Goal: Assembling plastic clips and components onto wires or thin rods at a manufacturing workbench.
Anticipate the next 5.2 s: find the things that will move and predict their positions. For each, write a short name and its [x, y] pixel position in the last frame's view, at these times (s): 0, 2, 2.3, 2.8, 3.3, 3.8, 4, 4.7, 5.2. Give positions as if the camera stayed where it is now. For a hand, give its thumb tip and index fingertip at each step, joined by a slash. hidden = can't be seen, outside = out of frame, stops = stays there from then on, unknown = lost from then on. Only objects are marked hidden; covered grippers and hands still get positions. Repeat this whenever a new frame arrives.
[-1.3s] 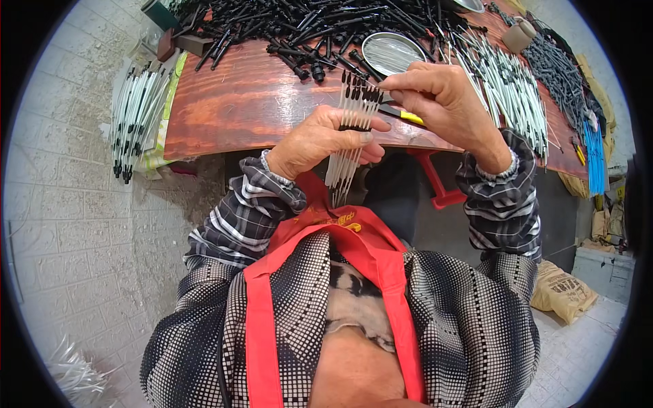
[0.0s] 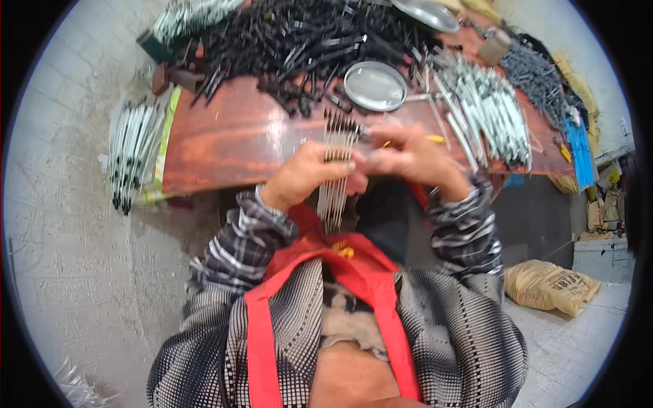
bundle of white and black umbrella ribs: [337, 168] [337, 179] [329, 192] [326, 187] [345, 183] [356, 291] [358, 296] [363, 304] [361, 308]
left hand: [352, 165]/[363, 166] [324, 196]/[327, 194] [283, 154]/[290, 142] [283, 151]/[287, 149] [268, 181]/[280, 171] [309, 233]/[315, 233] [316, 240]/[322, 239] [341, 250]/[339, 256] [339, 252]/[341, 251]
right hand: [374, 160]/[367, 138] [315, 169]/[318, 160] [306, 197]/[308, 186] [304, 191]/[308, 183] [321, 206]/[323, 196] [338, 300]/[338, 286] [342, 309]/[342, 296] [342, 315]/[342, 303] [345, 320]/[344, 308]

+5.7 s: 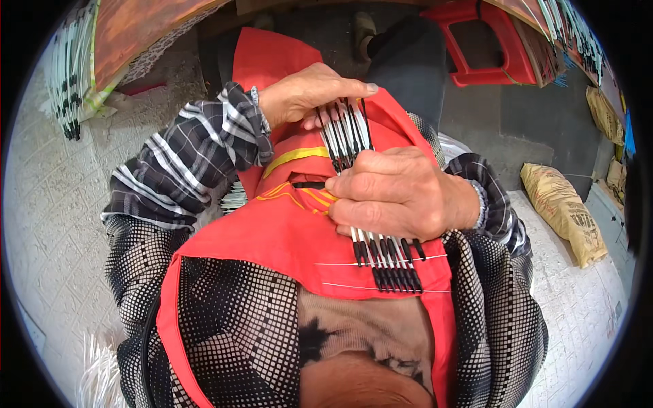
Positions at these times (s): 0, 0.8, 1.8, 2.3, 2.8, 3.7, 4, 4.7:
bundle of white and black umbrella ribs: [367, 194] [367, 189] [370, 171] [353, 137] [337, 174] [334, 177] [338, 175] [346, 173]
left hand: [376, 83]/[351, 108] [363, 79]/[359, 75] [357, 51]/[374, 52] [342, 37]/[359, 45] [340, 68]/[355, 77] [339, 78]/[350, 84] [345, 74]/[363, 79] [350, 75]/[379, 87]
right hand: [357, 218]/[346, 205] [350, 222]/[347, 205] [348, 211]/[347, 193] [337, 174]/[327, 155] [344, 216]/[318, 202] [348, 82]/[352, 89] [363, 49]/[362, 39] [354, 50]/[356, 54]

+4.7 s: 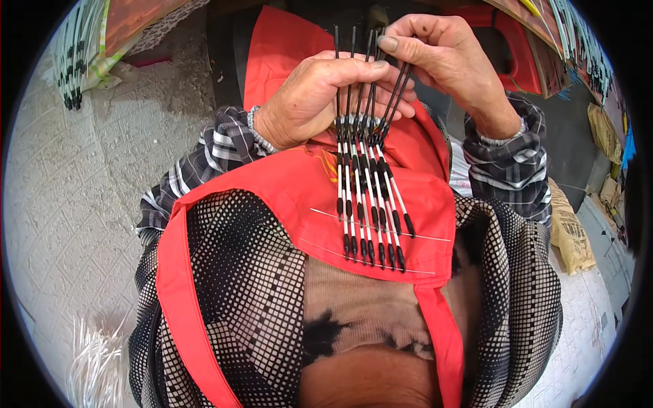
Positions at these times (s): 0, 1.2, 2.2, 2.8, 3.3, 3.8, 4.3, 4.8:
bundle of white and black umbrella ribs: [365, 158] [365, 152] [359, 137] [360, 145] stops
thin metal wire: hidden hidden hidden hidden [404, 53] [410, 52] [402, 44] [400, 41]
left hand: [381, 64]/[404, 80] [376, 75]/[408, 72] [375, 85]/[394, 87] [383, 83]/[401, 71] [384, 83]/[403, 71] [384, 82]/[403, 70] [387, 81]/[408, 70] [383, 77]/[406, 65]
right hand: [385, 42]/[385, 46] [377, 31]/[383, 35] unknown

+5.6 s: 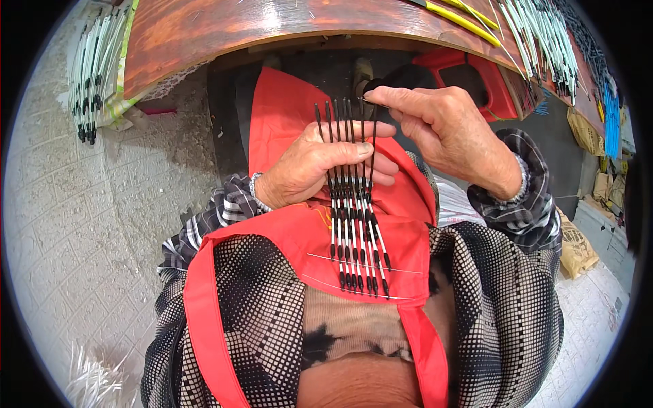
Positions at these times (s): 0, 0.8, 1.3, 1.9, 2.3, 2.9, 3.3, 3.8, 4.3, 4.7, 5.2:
bundle of white and black umbrella ribs: [353, 200] [356, 202] [355, 202] [355, 202] [355, 203] [356, 202] [356, 201] [355, 198] [353, 194] [352, 197] [346, 181]
thin metal wire: [380, 104] [370, 103] [372, 103] [365, 103] [358, 105] [356, 104] [355, 102] [353, 100] [345, 95] [324, 102] [321, 90]
left hand: [372, 147]/[389, 132] [358, 130]/[381, 117] [368, 135]/[390, 128] [361, 134]/[392, 128] [363, 137]/[392, 131] [368, 141]/[402, 138] [369, 143]/[401, 138] [369, 145]/[402, 141] [359, 153]/[399, 137] [361, 144]/[396, 141] [340, 107]/[357, 122]
right hand: [410, 115]/[376, 89] [410, 117]/[364, 91] [404, 116]/[363, 96] [392, 111]/[356, 95] [387, 116]/[350, 99] [388, 115]/[349, 98] [389, 112]/[350, 95] [406, 105]/[373, 93] [392, 106]/[355, 89] [369, 101]/[318, 64] [400, 199]/[349, 176]

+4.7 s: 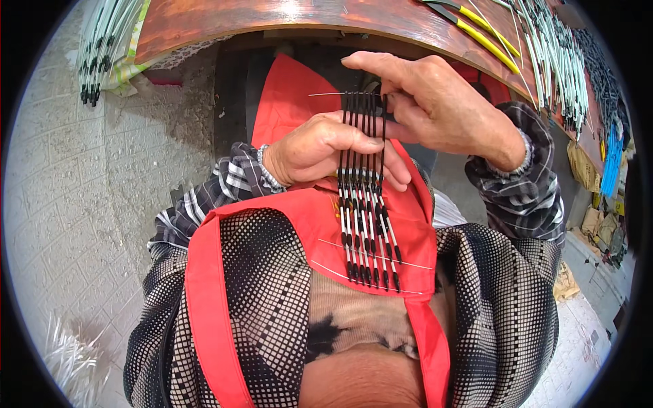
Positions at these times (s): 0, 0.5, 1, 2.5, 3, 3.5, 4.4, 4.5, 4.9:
bundle of white and black umbrella ribs: [362, 192] [357, 176] [352, 170] [358, 67] [361, 25] [370, 29] [382, 36] stops
thin metal wire: [349, 94] [346, 82] [349, 81] hidden hidden hidden hidden hidden hidden
left hand: [378, 141]/[411, 143] [359, 102]/[374, 120] [364, 99]/[373, 116] [357, 87]/[373, 102] [290, 7]/[305, 1] outside outside outside outside
right hand: [392, 100]/[350, 56] [408, 200]/[366, 170] [347, 221]/[325, 200] [337, 62]/[331, 64] outside/[325, 18] [344, 3]/[330, 13] [357, 7]/[342, 14] [356, 9]/[343, 14] [359, 4]/[343, 16]

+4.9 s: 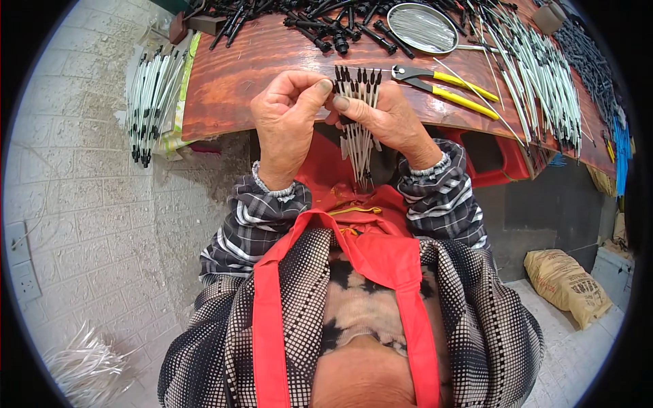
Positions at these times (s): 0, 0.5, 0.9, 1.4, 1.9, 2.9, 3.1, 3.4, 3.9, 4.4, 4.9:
bundle of white and black umbrella ribs: [358, 122] [358, 125] [358, 126] [358, 124] [359, 123] [367, 121] [366, 122] [366, 120] [369, 122] [377, 116] [356, 119]
black plastic umbrella runner: [340, 43] [340, 43] [340, 43] [340, 43] [340, 43] [340, 43] [340, 43] [340, 43] [339, 46] [342, 30] [307, 53]
left hand: [325, 84]/[327, 79] [328, 86]/[329, 70] [336, 92]/[338, 72] [334, 87]/[332, 75] [335, 86]/[333, 79] [327, 77]/[334, 69] [322, 72]/[333, 69] [329, 72]/[340, 69] [322, 45]/[328, 35] [334, 39]/[345, 33] [286, 58]/[304, 31]
right hand: [338, 101]/[332, 109] [337, 102]/[330, 106] [337, 105]/[332, 112] [337, 101]/[333, 108] [340, 99]/[336, 106] [351, 98]/[340, 99] [350, 100]/[342, 102] [350, 99]/[345, 106] [352, 103]/[348, 109] [363, 90]/[356, 102] [339, 92]/[334, 103]

